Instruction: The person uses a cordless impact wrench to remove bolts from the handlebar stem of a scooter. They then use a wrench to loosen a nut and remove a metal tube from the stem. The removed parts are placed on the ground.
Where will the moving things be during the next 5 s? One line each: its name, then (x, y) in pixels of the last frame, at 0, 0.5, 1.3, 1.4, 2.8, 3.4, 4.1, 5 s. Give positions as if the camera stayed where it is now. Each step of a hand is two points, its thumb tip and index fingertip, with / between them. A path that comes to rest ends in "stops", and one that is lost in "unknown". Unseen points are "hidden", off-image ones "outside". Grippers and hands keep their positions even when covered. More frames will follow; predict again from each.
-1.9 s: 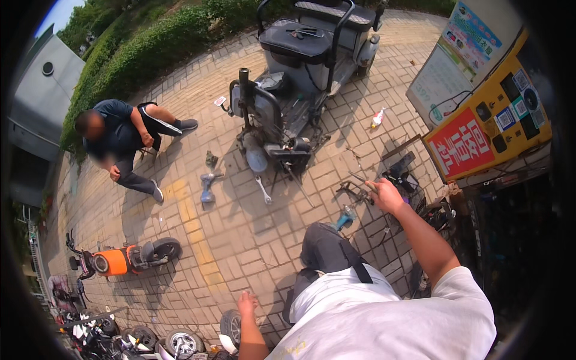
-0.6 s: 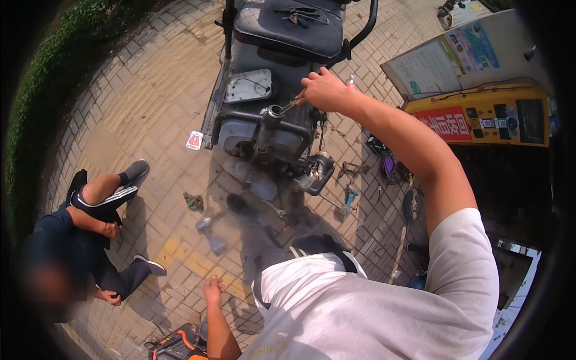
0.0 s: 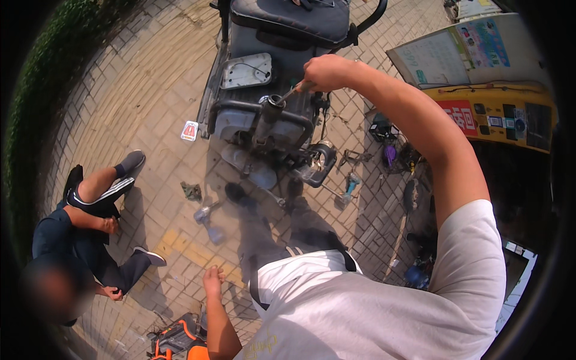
long-nose pliers with worn handles: (293, 91) (310, 89) (380, 159) (388, 169) (411, 321) (414, 319) (412, 325) (408, 320)
metal bearing ring: (275, 99) (282, 85) (375, 134) (385, 143) (414, 307) (421, 309) (418, 316) (413, 311)
left hand: (214, 266)/(217, 266) (217, 243)/(221, 245) (212, 213)/(214, 215) (211, 215)/(212, 218) (234, 220)/(231, 220) (292, 251)/(286, 249) (290, 252)/(285, 251) (298, 253)/(292, 253)
right hand: (313, 92)/(312, 84) (322, 103)/(323, 96) (375, 171)/(370, 170) (384, 179)/(376, 181) (406, 327)/(403, 321) (411, 321)/(411, 322) (411, 325)/(413, 326) (409, 319)/(410, 322)

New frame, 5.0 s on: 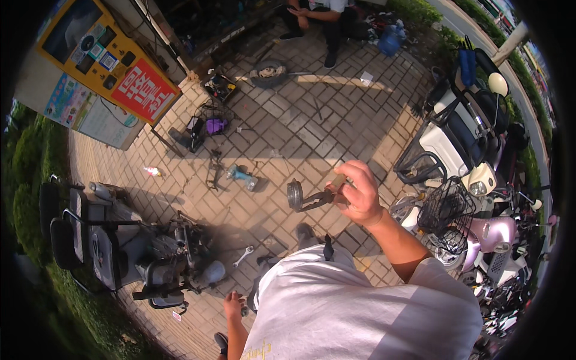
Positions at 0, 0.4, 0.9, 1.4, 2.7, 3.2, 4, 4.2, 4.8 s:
long-nose pliers with worn handles: (326, 197) (322, 199) (332, 207) (349, 214) (403, 99) (411, 74) (380, 12) (374, 13) (362, 12)
metal bearing ring: (295, 195) (304, 193) (320, 198) (342, 204) (399, 85) (410, 64) (369, 10) (363, 12) (351, 12)
left hand: (234, 292)/(238, 293) (240, 302)/(244, 302) (244, 316)/(247, 316) (237, 293)/(240, 294) (260, 115)/(260, 120) (307, 97)/(306, 102) (371, 4)/(370, 3) (364, 7)/(363, 6) (351, 8)/(349, 6)
right hand: (330, 189)/(338, 187) (327, 208)/(326, 201) (330, 215)/(338, 213) (344, 218)/(347, 223) (401, 103)/(403, 103) (406, 75)/(407, 81) (384, 14)/(384, 13) (378, 14)/(377, 13) (366, 13)/(364, 12)

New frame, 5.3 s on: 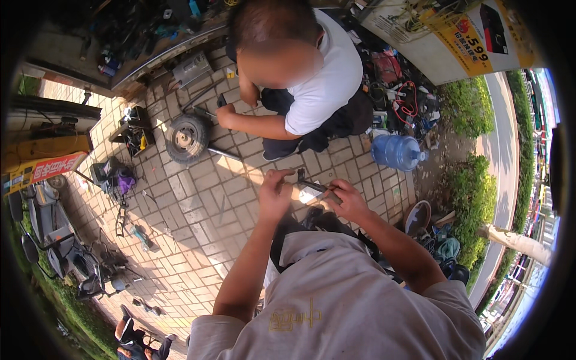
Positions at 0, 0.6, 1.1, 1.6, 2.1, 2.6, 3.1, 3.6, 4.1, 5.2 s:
long-nose pliers with worn handles: (324, 190) (390, 187) (449, 163) (449, 156) (396, 178) (296, 172) (167, 217) (120, 274) (78, 282) (72, 285)
metal bearing ring: (301, 176) (385, 166) (452, 151) hidden hidden hidden hidden hidden hidden hidden
left hand: (287, 186)/(292, 174) (249, 202)/(253, 198) (256, 214)/(254, 214) (302, 243)/(300, 242) (312, 267)/(308, 266) (294, 294)/(295, 291) (272, 308)/(274, 304) (208, 332)/(210, 330) (181, 342)/(183, 340) (151, 343)/(152, 343)
right hand: (327, 201)/(327, 192) (386, 198)/(388, 191) (446, 164)/(445, 169) (447, 158)/(446, 160) (397, 184)/(401, 186) (306, 179)/(312, 175) (175, 223)/(176, 211) (123, 276)/(122, 270) (80, 282)/(79, 280) (72, 284)/(71, 282)

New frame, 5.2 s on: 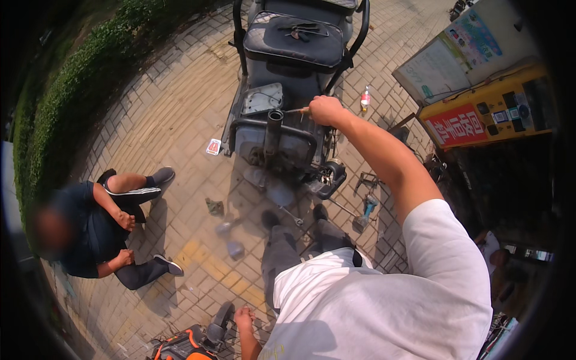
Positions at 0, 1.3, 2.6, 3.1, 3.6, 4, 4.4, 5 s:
long-nose pliers with worn handles: (301, 110) (389, 303) (407, 332) (433, 339) (454, 327) (458, 322) (445, 323) (446, 301)
left hand: (246, 307)/(247, 307) (305, 236)/(302, 235) (438, 263)/(435, 262) (444, 282)/(443, 282) (450, 286)/(448, 285) (443, 313)/(440, 313) (436, 322)/(433, 321) (420, 322)/(418, 321)
right hand: (314, 117)/(316, 113) (385, 306)/(379, 307) (407, 329)/(404, 329) (434, 337)/(432, 336) (453, 326)/(452, 327) (458, 320)/(456, 321) (444, 325)/(442, 326) (452, 309)/(452, 310)

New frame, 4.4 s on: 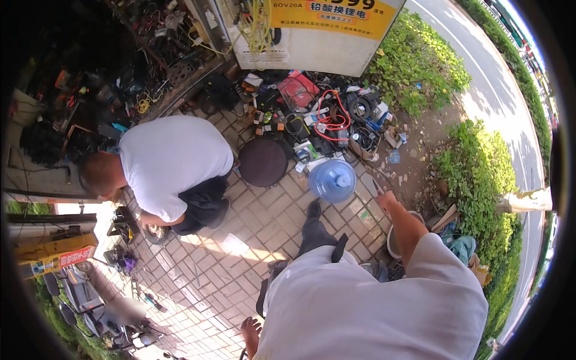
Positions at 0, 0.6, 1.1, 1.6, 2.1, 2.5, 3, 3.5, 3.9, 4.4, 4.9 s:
long-nose pliers with worn handles: (379, 190) (260, 242) (178, 266) (143, 322) (154, 313) (126, 334) (131, 345) (130, 349) (122, 345) (109, 344) (106, 348)
left hand: (250, 316)/(250, 315) (245, 325)/(246, 322) (243, 354)/(246, 352) (225, 359)/(227, 359) outside outside outside outside outside (112, 339)/(115, 339) (112, 340)/(116, 341)
right hand: (377, 198)/(382, 199) (288, 229)/(294, 230) (183, 272)/(184, 264) (147, 325)/(147, 320) (159, 319)/(159, 313) (129, 337)/(129, 334) (132, 348)/(133, 347) (131, 352)/(132, 352) (122, 348)/(123, 347) (110, 348)/(111, 346) (105, 351)/(107, 350)

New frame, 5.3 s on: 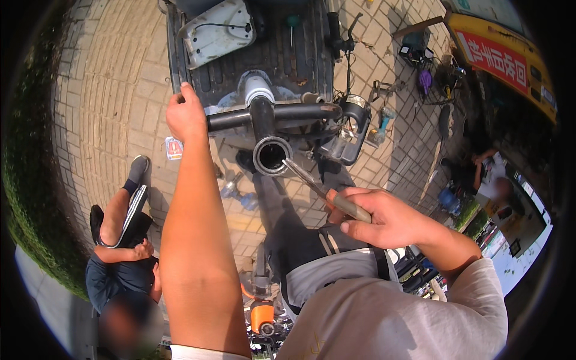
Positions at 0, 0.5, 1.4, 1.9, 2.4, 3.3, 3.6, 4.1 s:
long-nose pliers with worn handles: (328, 194) (336, 215) (327, 217) (347, 222) (348, 217) (358, 209) (356, 207) (369, 199)
scooter front fork with gray fender: (265, 139) (265, 139) (265, 139) (265, 139) (262, 138) (255, 171) (264, 177) (284, 174)
left hand: (185, 83)/(185, 95) (185, 86)/(188, 101) (185, 86)/(185, 98) (180, 101)/(179, 97) (275, 155)/(253, 141) (267, 183)/(253, 180) (275, 199)/(261, 196) (292, 197)/(279, 192)
right hand: (347, 227)/(335, 217) (345, 231)/(333, 220) (340, 230)/(329, 221) (349, 237)/(345, 233) (350, 230)/(347, 226) (361, 221)/(358, 217) (360, 219)/(357, 216) (369, 211)/(368, 207)

